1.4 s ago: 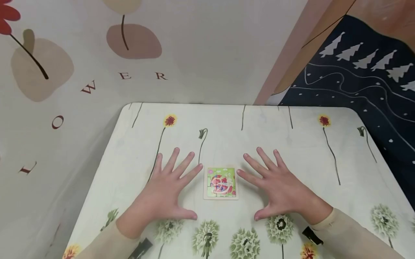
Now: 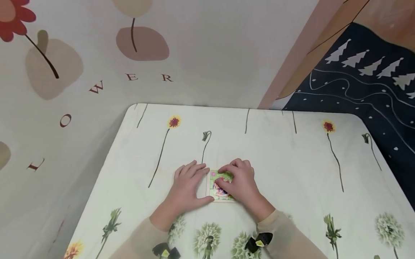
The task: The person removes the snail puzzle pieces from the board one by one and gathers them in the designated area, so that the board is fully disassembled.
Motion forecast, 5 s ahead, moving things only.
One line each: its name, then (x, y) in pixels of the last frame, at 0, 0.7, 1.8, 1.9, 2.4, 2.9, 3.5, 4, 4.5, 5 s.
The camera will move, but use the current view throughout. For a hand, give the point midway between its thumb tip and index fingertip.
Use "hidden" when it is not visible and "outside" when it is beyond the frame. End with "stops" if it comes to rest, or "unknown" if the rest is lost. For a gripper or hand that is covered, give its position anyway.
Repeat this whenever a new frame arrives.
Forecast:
green corner puzzle piece with pink flower: (214, 175) (214, 174) (214, 174) (213, 174) (214, 173) (234, 169) (247, 170) (250, 167) (250, 165) (251, 164)
right hand: (211, 178) (211, 177) (209, 176) (208, 176) (210, 175) (230, 170) (244, 170) (247, 167) (247, 164) (244, 164)

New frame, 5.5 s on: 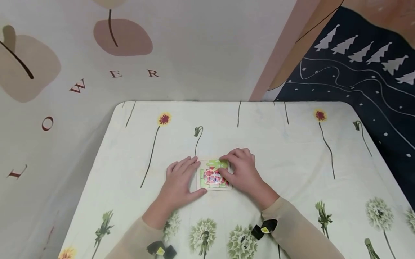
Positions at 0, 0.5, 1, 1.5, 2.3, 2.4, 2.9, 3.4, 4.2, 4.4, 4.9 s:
green edge puzzle piece: (214, 164) (214, 164) (214, 164) (212, 161) (211, 160) (211, 160) (210, 160) (215, 161) (254, 156) stops
right hand: (213, 166) (208, 166) (209, 165) (209, 165) (208, 166) (208, 166) (209, 166) (214, 168) (255, 161) stops

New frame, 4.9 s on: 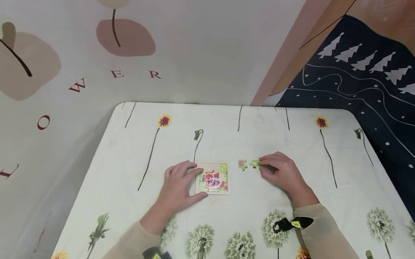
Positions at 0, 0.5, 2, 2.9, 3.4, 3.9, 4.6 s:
green corner puzzle piece: (223, 168) (223, 168) (223, 168) (223, 167) (221, 168) (224, 167) (250, 163)
right hand: (255, 167) (254, 164) (217, 169) (217, 170) (218, 168) (221, 167) (249, 164)

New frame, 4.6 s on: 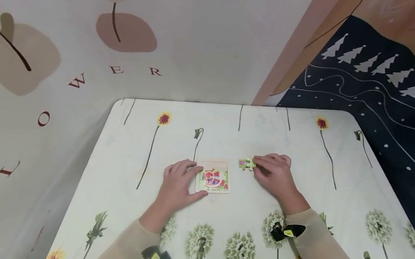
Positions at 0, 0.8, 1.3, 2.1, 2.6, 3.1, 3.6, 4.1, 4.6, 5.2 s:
green corner puzzle piece: (250, 163) (269, 165) stops
right hand: (249, 164) (268, 166) (269, 166) (241, 175) (213, 182) (201, 178) (200, 176) (200, 177) (199, 177) (205, 176)

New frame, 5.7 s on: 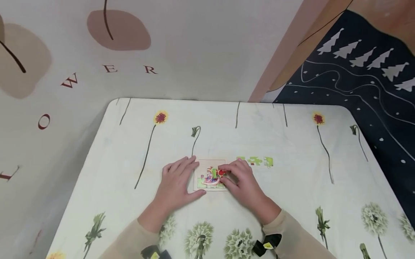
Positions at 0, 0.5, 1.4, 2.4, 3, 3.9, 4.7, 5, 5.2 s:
green and red puzzle piece: (218, 173) (229, 173) (242, 174) stops
right hand: (213, 175) (225, 174) (238, 174) (236, 171) (212, 174) (203, 174) stops

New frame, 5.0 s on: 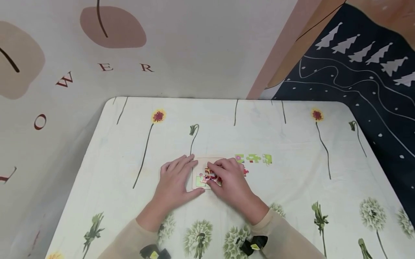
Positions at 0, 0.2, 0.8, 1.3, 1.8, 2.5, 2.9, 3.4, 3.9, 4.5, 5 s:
red and purple patterned puzzle piece: (209, 173) (212, 173) (233, 173) (254, 173) stops
right hand: (201, 174) (203, 174) (226, 176) (249, 177) (250, 176) (249, 176) (249, 176) (230, 175) (213, 175) stops

